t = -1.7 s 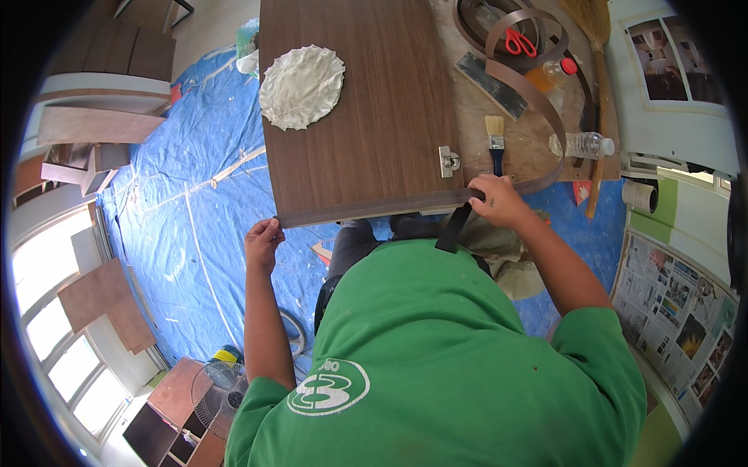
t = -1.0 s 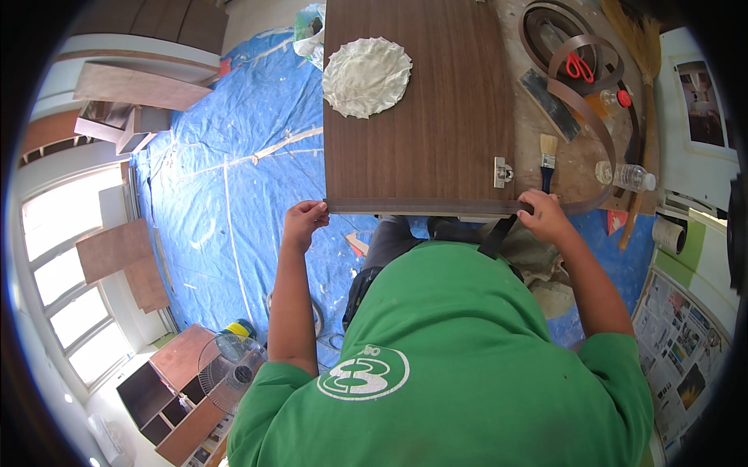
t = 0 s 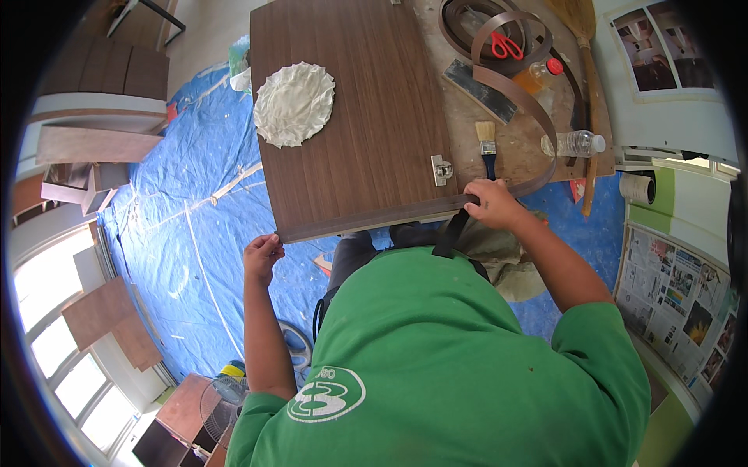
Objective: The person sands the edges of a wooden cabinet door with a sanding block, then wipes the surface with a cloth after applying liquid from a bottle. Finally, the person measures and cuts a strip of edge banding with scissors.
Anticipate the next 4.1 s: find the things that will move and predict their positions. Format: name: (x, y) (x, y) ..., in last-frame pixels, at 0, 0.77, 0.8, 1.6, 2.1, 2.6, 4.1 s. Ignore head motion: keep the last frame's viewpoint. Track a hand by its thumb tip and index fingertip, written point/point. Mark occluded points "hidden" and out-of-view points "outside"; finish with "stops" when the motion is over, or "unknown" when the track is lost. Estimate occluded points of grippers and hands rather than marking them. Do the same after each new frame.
brown edge banding strip: (524, 189) (527, 190) (525, 188) (556, 140) (545, 107) (526, 106) (500, 90)
left hand: (276, 236)/(277, 237) (275, 237)/(278, 239) (274, 237)/(276, 238) (200, 256)/(206, 247) (224, 229)/(217, 218) (294, 175)/(286, 138) (410, 140)/(394, 139)
right hand: (468, 209)/(468, 198) (466, 210)/(469, 201) (467, 209)/(470, 200) (489, 181)/(484, 168) (466, 156)/(463, 144) (437, 146)/(438, 132) (434, 121)/(423, 96)

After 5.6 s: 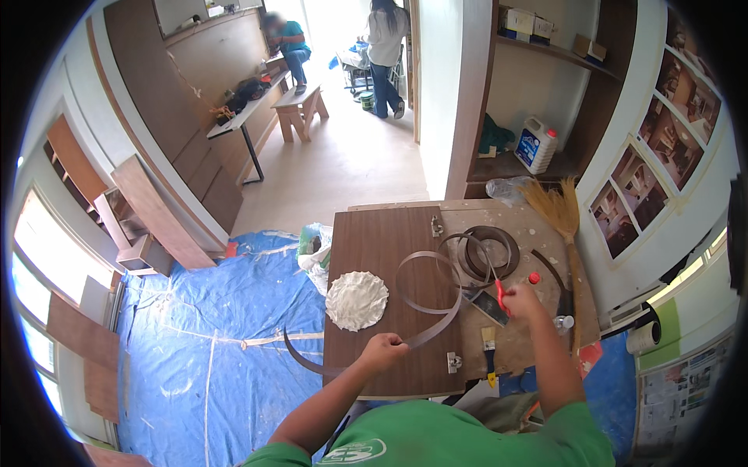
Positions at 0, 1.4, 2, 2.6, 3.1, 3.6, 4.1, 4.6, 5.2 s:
brown edge banding strip: (437, 328) (442, 332) (440, 337) (440, 337) (443, 335) (448, 336) (451, 334) stops
red-handled scissors: (499, 287) (427, 375) (417, 368) (416, 365) (417, 364) (421, 365) stops
right hand: (503, 301)/(504, 300) (425, 391)/(424, 387) (415, 378)/(414, 381) (413, 377)/(413, 378) (413, 377)/(412, 375) (417, 380)/(415, 373) (421, 382)/(418, 374) stops

